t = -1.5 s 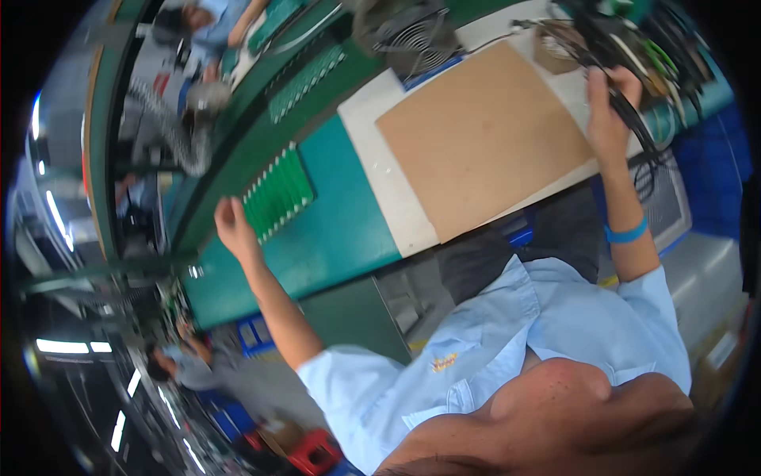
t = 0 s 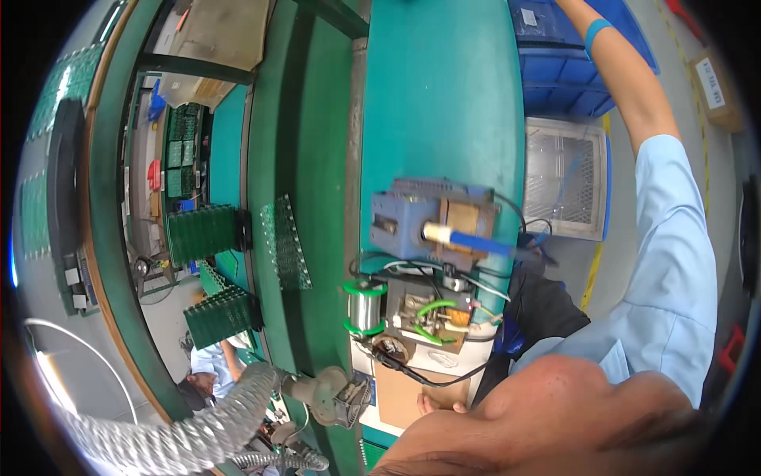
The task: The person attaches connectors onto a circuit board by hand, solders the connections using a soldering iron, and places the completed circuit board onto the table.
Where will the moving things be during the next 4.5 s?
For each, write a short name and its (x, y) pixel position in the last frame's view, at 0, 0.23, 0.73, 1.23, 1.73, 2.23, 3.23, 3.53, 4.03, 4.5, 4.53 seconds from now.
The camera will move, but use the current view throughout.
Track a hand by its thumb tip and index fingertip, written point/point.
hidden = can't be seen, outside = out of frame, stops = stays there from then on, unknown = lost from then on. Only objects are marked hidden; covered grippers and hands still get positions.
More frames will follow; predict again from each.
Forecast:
small white connector: hidden hidden hidden hidden hidden (447, 429) (436, 424) (437, 424) (435, 422) stops
left hand: (457, 393)/(426, 388) (444, 401)/(420, 398) (445, 399)/(426, 397) (452, 400)/(425, 396) (453, 409)/(418, 414) (455, 436)/(435, 429) (445, 431)/(434, 426) (446, 431)/(434, 426) (440, 431)/(430, 425) stops
right hand: outside outside outside outside (655, 139)/(690, 58) (478, 421)/(440, 433) (462, 416)/(429, 432) (463, 417)/(430, 432) (461, 419)/(426, 428) stops

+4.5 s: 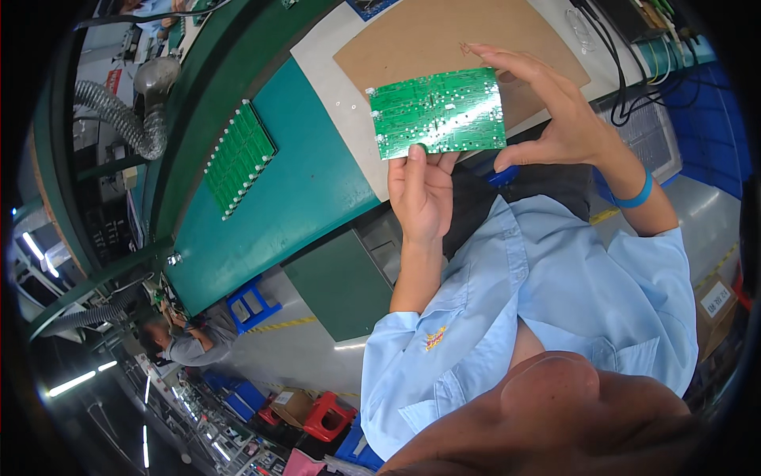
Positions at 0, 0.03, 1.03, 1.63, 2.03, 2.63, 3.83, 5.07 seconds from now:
small white connector: (451, 107) (450, 108) (441, 112) (441, 110) (441, 110) (447, 107) (463, 108) (478, 79)

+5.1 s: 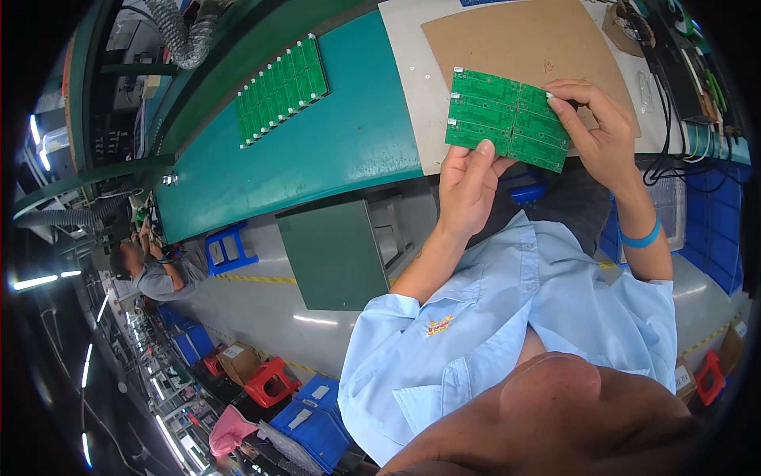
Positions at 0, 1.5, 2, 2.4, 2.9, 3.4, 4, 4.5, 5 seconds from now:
small green circuit board: (511, 118) (513, 124) (514, 125) (513, 125) (513, 123) (492, 122) (468, 117) (486, 96) (505, 79)
small white connector: (549, 95) (553, 102) (551, 103) (549, 101) (549, 99) (561, 71) hidden hidden hidden
left hand: (481, 148)/(490, 121) (452, 131)/(467, 109) (451, 133)/(468, 116) (454, 135)/(468, 112) (473, 142)/(471, 113) (460, 145)/(466, 124) (431, 143)/(437, 121) (450, 115)/(458, 95) (472, 101)/(482, 81)
right hand: (556, 104)/(552, 96) (557, 113)/(556, 104) (555, 113)/(555, 105) (555, 112)/(554, 104) (554, 110)/(551, 101) (564, 82)/(562, 74) (559, 93)/(555, 78) (533, 154)/(532, 66) (547, 133)/(550, 60)

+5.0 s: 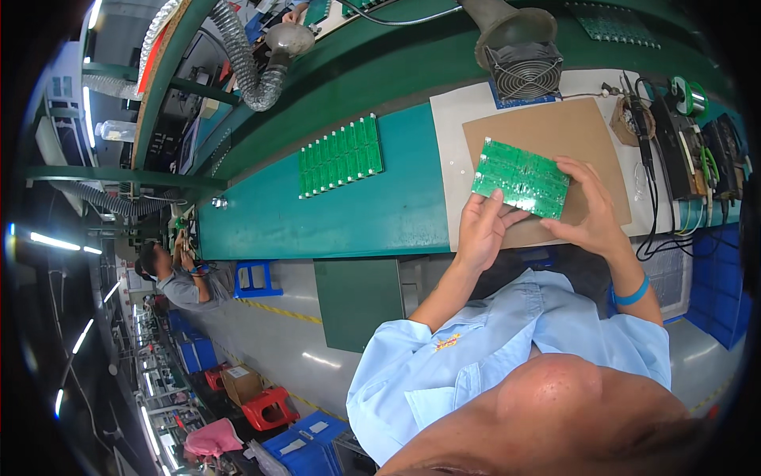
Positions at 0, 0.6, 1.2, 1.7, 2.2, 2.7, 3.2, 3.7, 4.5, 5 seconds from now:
small green circuit board: (521, 178) (547, 162) (517, 187) (470, 171) (354, 101) (311, 87) (364, 182) (385, 207) (397, 220) (399, 228)
left hand: (494, 195)/(504, 178) (525, 203)/(532, 160) (515, 223)/(494, 140) (465, 200)/(448, 134) (321, 120)/(344, 90) (278, 121)/(315, 84) (339, 214)/(343, 162) (377, 233)/(364, 185) (388, 249)/(382, 190) (389, 261)/(384, 196)
right hand: (548, 223)/(556, 165) (568, 210)/(591, 154) (550, 236)/(563, 170) (571, 206)/(585, 148) (577, 180)/(578, 157) (573, 182)/(572, 160) (583, 176)/(581, 155) (461, 187)/(436, 155) (409, 60)/(408, 49) (366, 65)/(369, 59)

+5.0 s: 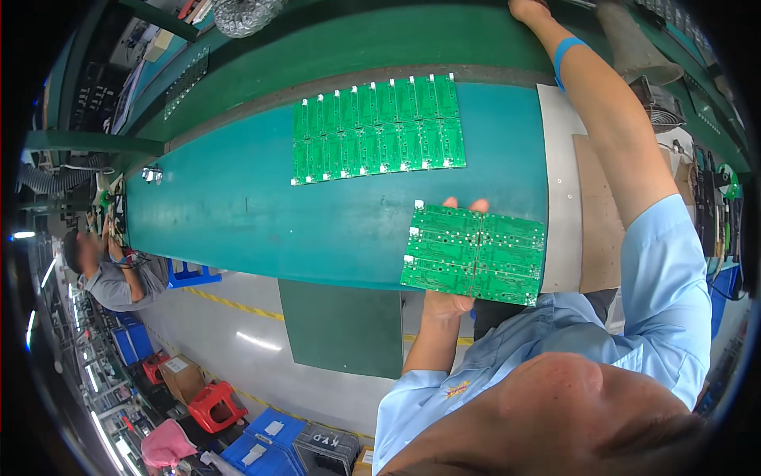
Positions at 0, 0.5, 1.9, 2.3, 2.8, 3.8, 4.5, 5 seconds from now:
small green circuit board: (476, 253) (469, 238) (607, 243) (609, 254) (609, 253) (604, 251) (610, 249) (611, 251)
left hand: (470, 307)/(437, 195) (457, 284)/(426, 181) (609, 287)/(583, 174) (610, 299)/(587, 183) (611, 300)/(585, 183) (607, 300)/(580, 182) (612, 298)/(587, 184) (614, 298)/(587, 185)
right hand: (415, 6)/outside (516, 74)/(525, 72) (653, 249)/(655, 238) (652, 250)/(653, 243) (648, 252)/(649, 245) (645, 252)/(647, 244) (649, 253)/(651, 247) (650, 253)/(652, 249)

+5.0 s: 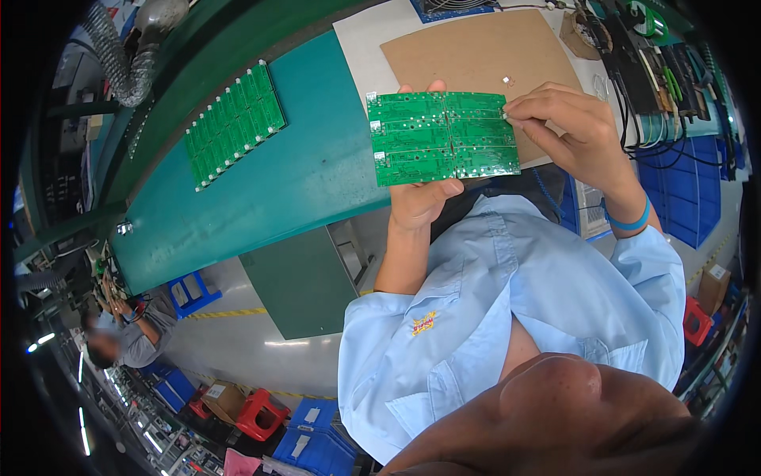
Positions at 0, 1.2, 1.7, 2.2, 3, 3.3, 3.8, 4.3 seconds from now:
small green circuit board: (446, 137) (413, 133) (417, 133) (421, 133) hidden hidden hidden (418, 134)
small white connector: (507, 115) (476, 105) (478, 102) (480, 99) hidden hidden hidden (479, 102)
small white connector: hidden (517, 104) (503, 124) (500, 120) (491, 124) stops
left hand: (468, 187)/(396, 86) (429, 177)/(361, 90) unknown
right hand: (521, 122)/(516, 115) (523, 114)/(519, 109) (512, 133)/(503, 125) (510, 127)/(502, 124) (504, 128)/(496, 126) (504, 128)/(498, 127) (504, 128)/(498, 125) (513, 121)/(504, 115)

